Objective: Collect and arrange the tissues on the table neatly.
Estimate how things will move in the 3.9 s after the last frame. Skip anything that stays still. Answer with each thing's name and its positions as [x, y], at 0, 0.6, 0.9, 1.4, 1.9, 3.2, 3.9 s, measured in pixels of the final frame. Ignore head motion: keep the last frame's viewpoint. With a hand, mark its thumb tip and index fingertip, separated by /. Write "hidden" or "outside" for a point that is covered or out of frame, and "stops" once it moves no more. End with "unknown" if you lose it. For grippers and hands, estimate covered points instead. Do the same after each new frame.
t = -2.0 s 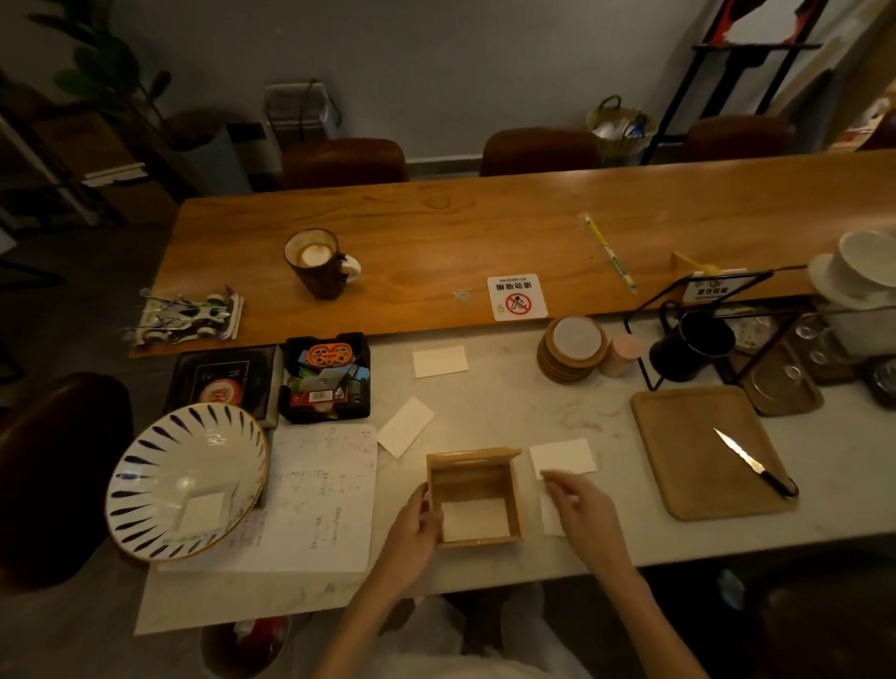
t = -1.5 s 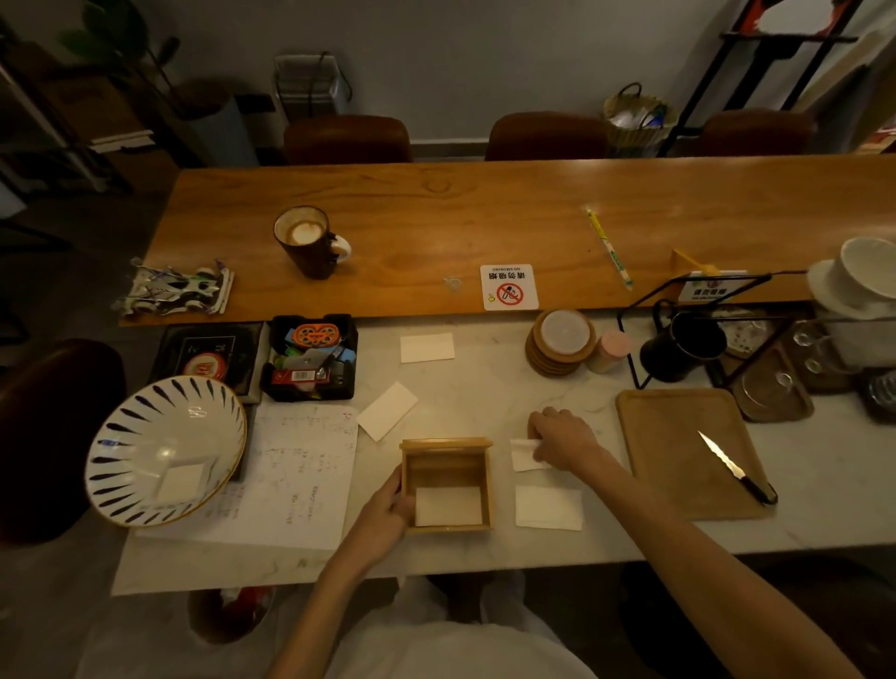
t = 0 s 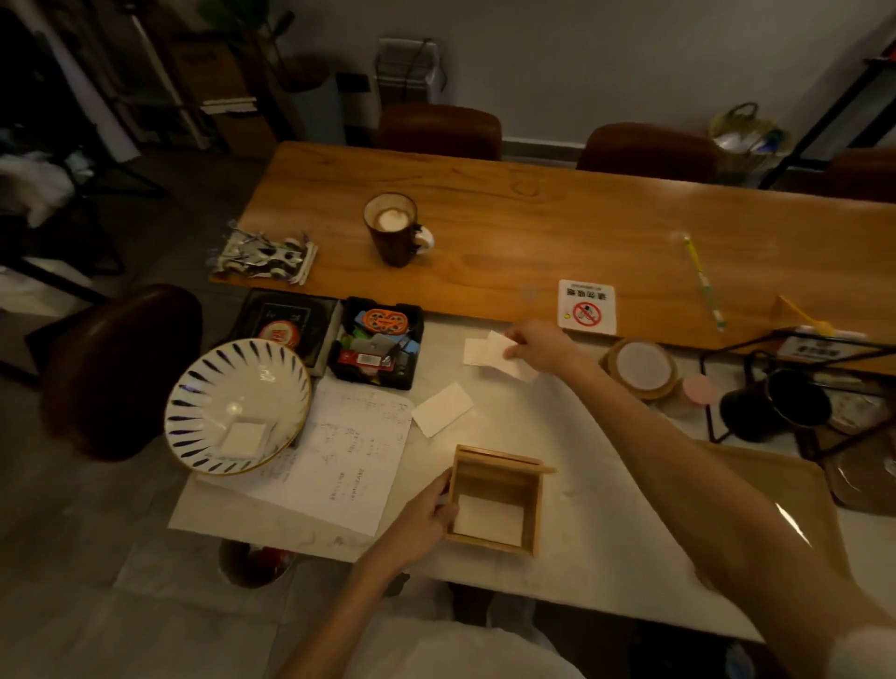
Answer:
white folded tissue: [510, 356] [486, 358] [451, 412] [449, 414] [725, 515] [647, 539] [649, 541]
left hand: [462, 500]/[462, 465] [459, 503]/[457, 465] [460, 504]/[459, 467] [459, 507]/[454, 477] [718, 559]/[680, 476] [619, 535]/[628, 518] [623, 540]/[627, 525]
right hand: [504, 354]/[505, 342] [489, 354]/[485, 340] [453, 406]/[442, 398] [447, 411]/[440, 396] [727, 534]/[718, 495] [665, 553]/[666, 517] [666, 553]/[668, 515]

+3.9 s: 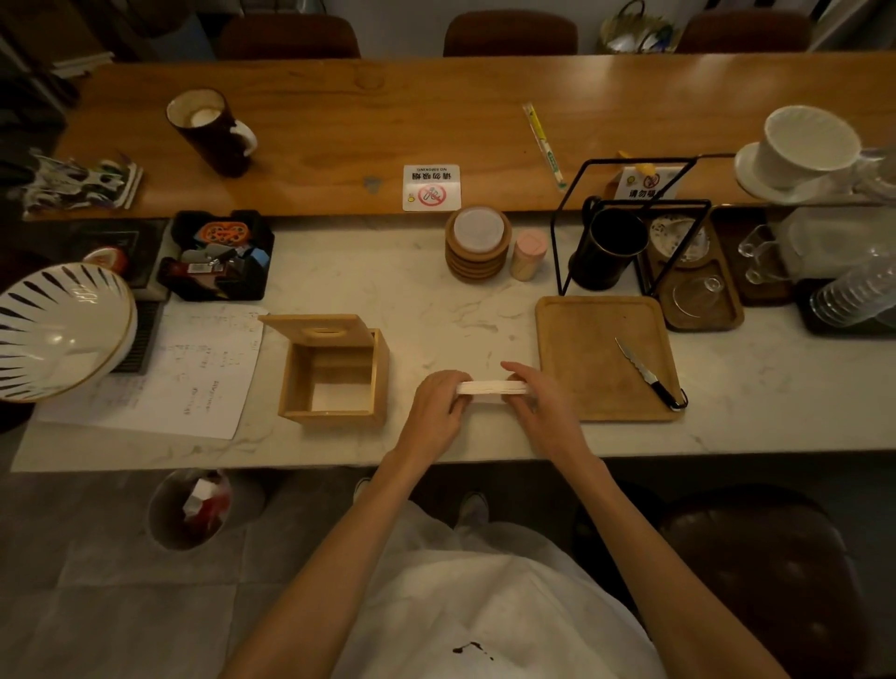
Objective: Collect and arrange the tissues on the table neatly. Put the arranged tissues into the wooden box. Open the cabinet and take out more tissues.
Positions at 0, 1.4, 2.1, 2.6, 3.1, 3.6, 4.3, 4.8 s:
white folded tissue: [493, 388] [326, 395] [322, 398] [307, 396] [340, 393] [339, 394] [339, 394] hidden
left hand: [470, 392]/[473, 379] [292, 408]/[283, 359] [294, 411]/[288, 361] [291, 406]/[282, 353] [312, 399]/[315, 395] [262, 422]/[267, 389] [310, 453]/[294, 411] [316, 448]/[306, 417]
right hand: [508, 394]/[508, 361] [334, 396]/[333, 392] [329, 396]/[320, 391] [317, 377]/[311, 368] [359, 397]/[375, 388] [386, 418]/[413, 373] [389, 455]/[417, 412] [372, 445]/[396, 415]

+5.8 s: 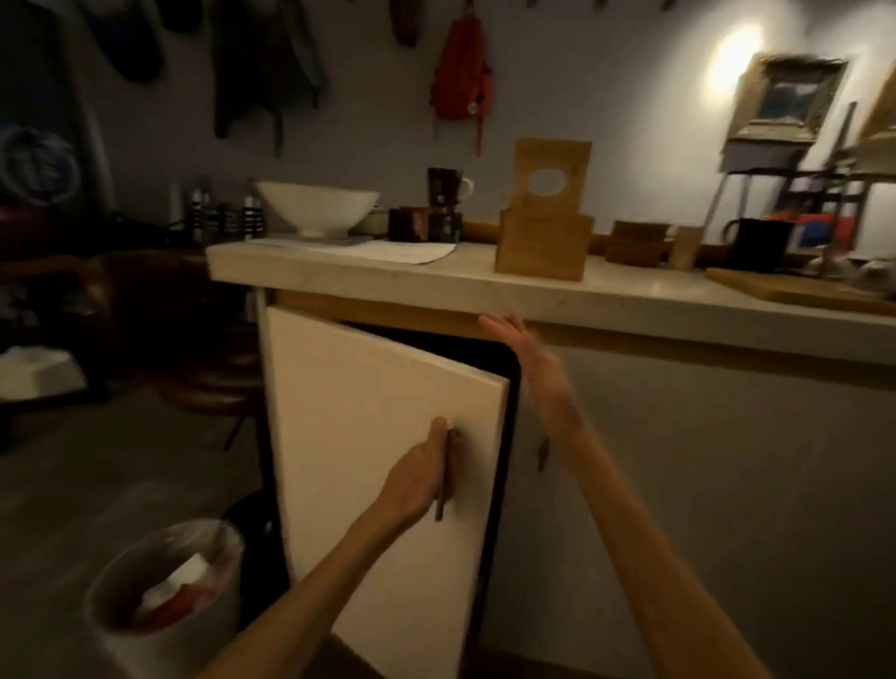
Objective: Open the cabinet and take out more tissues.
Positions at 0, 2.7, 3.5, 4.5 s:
thick stack of white tissues: hidden [359, 399] [379, 442] [216, 332]
white cabinet door: [381, 483] [47, 543] [34, 578] [296, 566]
left hand: [439, 413]/[453, 476] [270, 310]/[264, 323] [272, 319]/[254, 320] [270, 468]/[280, 468]
right hand: [515, 335]/[480, 318] [349, 406]/[361, 399] [367, 452]/[375, 417] [180, 334]/[248, 297]

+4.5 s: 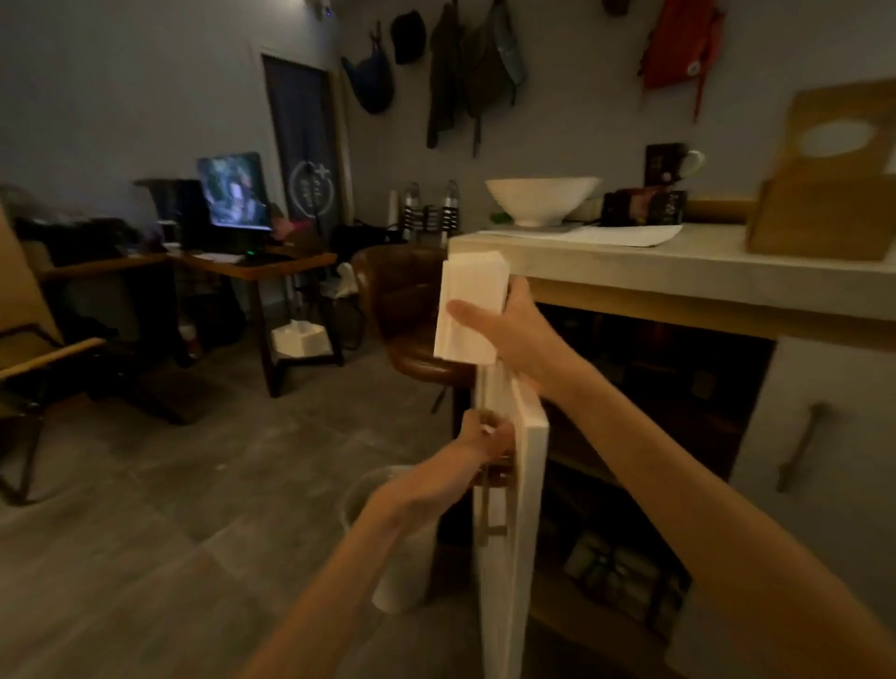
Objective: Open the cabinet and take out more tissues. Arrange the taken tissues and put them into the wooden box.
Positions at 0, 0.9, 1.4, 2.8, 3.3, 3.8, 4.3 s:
thick stack of white tissues: [472, 307] [831, 324] [824, 336] outside outside outside outside
white cabinet door: [504, 518] [581, 443] [582, 429] hidden hidden hidden hidden
left hand: [515, 422]/[515, 426] [721, 357]/[642, 359] [721, 355]/[641, 355] outside outside outside outside
right hand: [453, 306]/[493, 278] [807, 311]/[867, 310] [798, 325]/[862, 309] outside outside outside outside

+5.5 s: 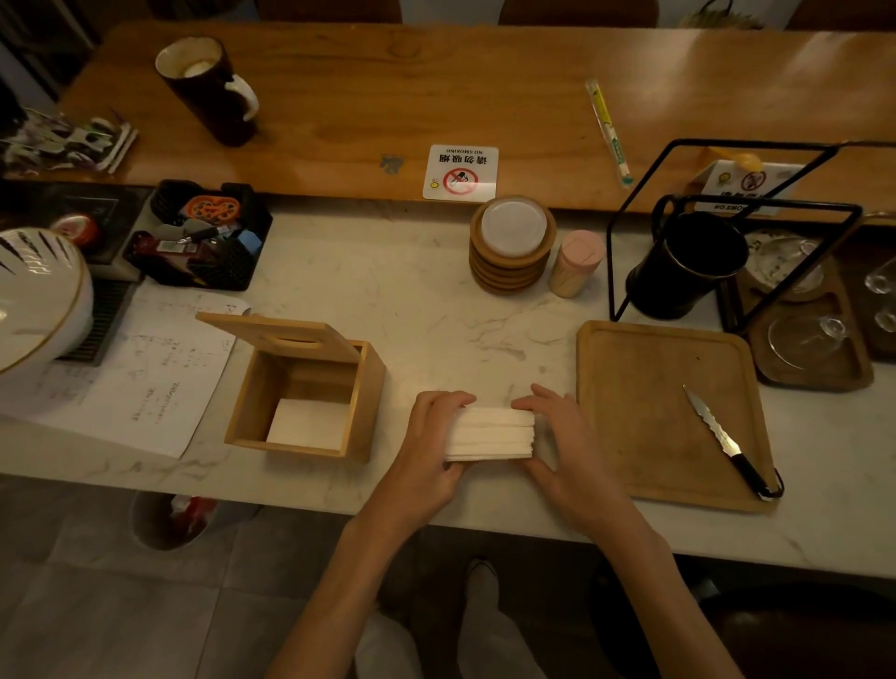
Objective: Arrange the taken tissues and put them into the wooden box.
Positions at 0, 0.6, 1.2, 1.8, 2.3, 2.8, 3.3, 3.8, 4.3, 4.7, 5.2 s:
thick stack of white tissues: [490, 434] [490, 428] [441, 571] [282, 439] [289, 417] [303, 420] [290, 413] [316, 417] [319, 424] [319, 428] [310, 422]
left hand: [479, 454]/[477, 398] [475, 449]/[466, 389] [426, 565]/[415, 503] [171, 427]/[197, 367] [217, 438]/[254, 368] [234, 430]/[257, 373] [249, 408]/[265, 367] [256, 406]/[281, 401] [272, 411]/[288, 415] [271, 416]/[285, 421] [265, 417]/[290, 365]
right hand: [509, 451]/[513, 398] [518, 452]/[524, 392] [456, 585]/[459, 507] [259, 444]/[258, 384] [288, 407]/[285, 375] [296, 413]/[298, 397] [294, 411]/[292, 380] [338, 413]/[356, 392] [351, 421]/[362, 419] [349, 418]/[361, 417] [320, 429]/[347, 366]

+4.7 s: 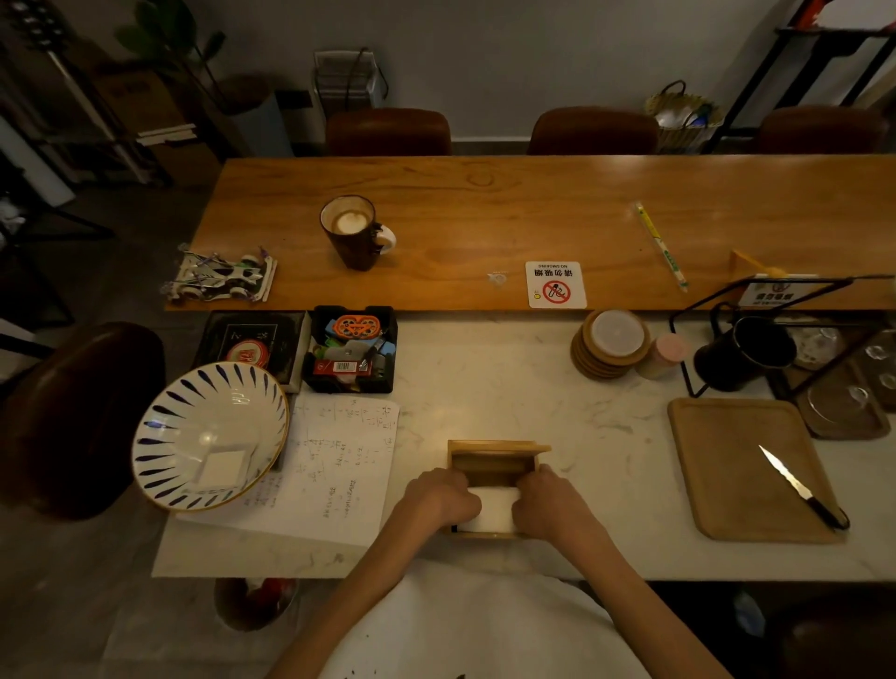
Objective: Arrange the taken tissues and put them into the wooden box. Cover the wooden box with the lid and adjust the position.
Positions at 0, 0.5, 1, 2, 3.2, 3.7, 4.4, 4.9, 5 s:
thick stack of white tissues: [490, 510] [496, 508] [491, 506] [493, 493] [476, 490] [476, 490] [491, 485] stops
wooden box lid with oval hole: [497, 448] [497, 448] [497, 448] [495, 488] stops
left hand: [463, 505]/[461, 506] [470, 509]/[474, 462] [483, 532]/[478, 472] [481, 509]/[454, 440] [477, 513]/[454, 444] [478, 514]/[451, 443] [481, 514]/[448, 441] [481, 479]/[480, 472] [481, 480]/[477, 475]
right hand: [523, 500]/[520, 496] [513, 514]/[517, 458] [525, 518]/[522, 472] [518, 508]/[535, 442] [489, 496]/[492, 493] [485, 502]/[482, 497] [514, 481]/[512, 474] [502, 469]/[506, 466] [505, 474]/[511, 472]

